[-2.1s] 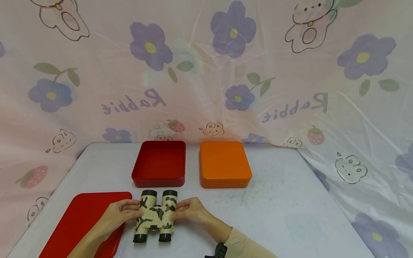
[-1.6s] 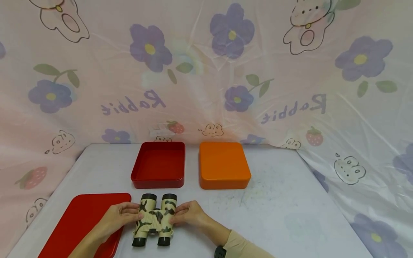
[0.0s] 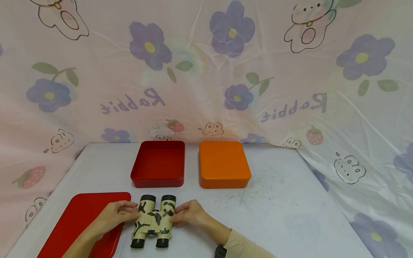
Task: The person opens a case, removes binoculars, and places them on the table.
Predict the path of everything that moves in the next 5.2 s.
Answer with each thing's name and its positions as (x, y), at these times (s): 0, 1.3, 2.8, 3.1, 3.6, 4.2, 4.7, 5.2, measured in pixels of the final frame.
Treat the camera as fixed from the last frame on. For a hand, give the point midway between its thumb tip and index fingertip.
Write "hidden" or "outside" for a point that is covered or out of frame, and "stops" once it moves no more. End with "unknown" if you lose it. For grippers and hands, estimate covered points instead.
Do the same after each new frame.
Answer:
left hand: (138, 212) (147, 191) (179, 173) (185, 171) (192, 166) (199, 159) stops
right hand: (172, 219) (184, 202) (208, 178) (215, 172) (225, 164) (237, 158) (245, 153) (252, 154)

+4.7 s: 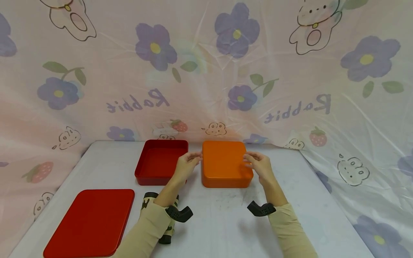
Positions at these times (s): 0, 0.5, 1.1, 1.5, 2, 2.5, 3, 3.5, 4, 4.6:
right hand: (248, 154) (255, 154) (257, 158) (255, 159) (253, 161) stops

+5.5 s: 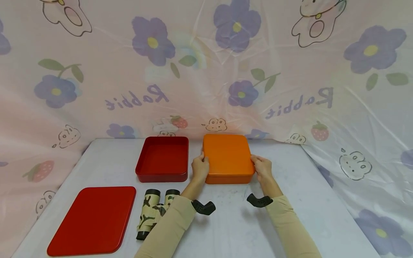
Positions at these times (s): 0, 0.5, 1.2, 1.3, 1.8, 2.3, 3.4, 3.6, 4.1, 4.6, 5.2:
orange case lid: (228, 154) (230, 153) (233, 152) (233, 152) (237, 152) (240, 153) (250, 158) (252, 159) (256, 162) (261, 165) (266, 169)
left hand: (207, 155) (209, 152) (211, 151) (212, 151) (215, 151) (218, 153) (227, 158) (229, 161) (233, 164) (238, 169) (242, 172)
right hand: (254, 156) (256, 156) (259, 153) (260, 153) (264, 153) (267, 154) (277, 157) (279, 158) (284, 160) (289, 165) (293, 169)

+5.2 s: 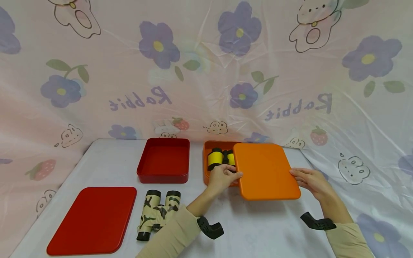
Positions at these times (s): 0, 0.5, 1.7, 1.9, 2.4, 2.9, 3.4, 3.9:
orange case lid: (266, 171) (269, 173) (278, 182) (280, 183) (283, 186) (286, 191) (288, 195) (290, 198)
left hand: (242, 173) (245, 176) (254, 185) (256, 186) (259, 188) (262, 192) (264, 197) (266, 200)
right hand: (293, 171) (294, 174) (307, 184) (308, 186) (310, 189) (311, 194) (315, 197) (317, 201)

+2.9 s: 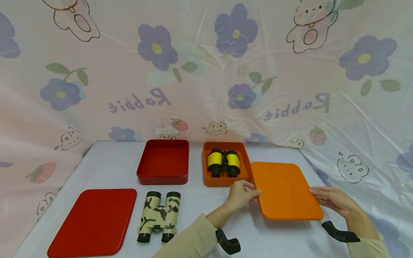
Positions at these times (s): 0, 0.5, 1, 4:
orange case lid: (286, 191) (288, 194) (289, 198) (289, 207)
left hand: (261, 192) (264, 196) (265, 200) (266, 211)
right hand: (311, 193) (315, 196) (317, 200) unknown

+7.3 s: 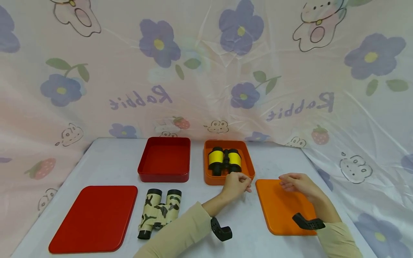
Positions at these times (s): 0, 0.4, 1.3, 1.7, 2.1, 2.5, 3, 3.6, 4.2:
left hand: (254, 182) (247, 171) (234, 161) (229, 159) (226, 157) (222, 156) (219, 154) stops
right hand: (284, 180) (274, 174) (257, 162) (253, 160) (248, 158) (245, 157) (243, 156) (242, 158) (240, 159)

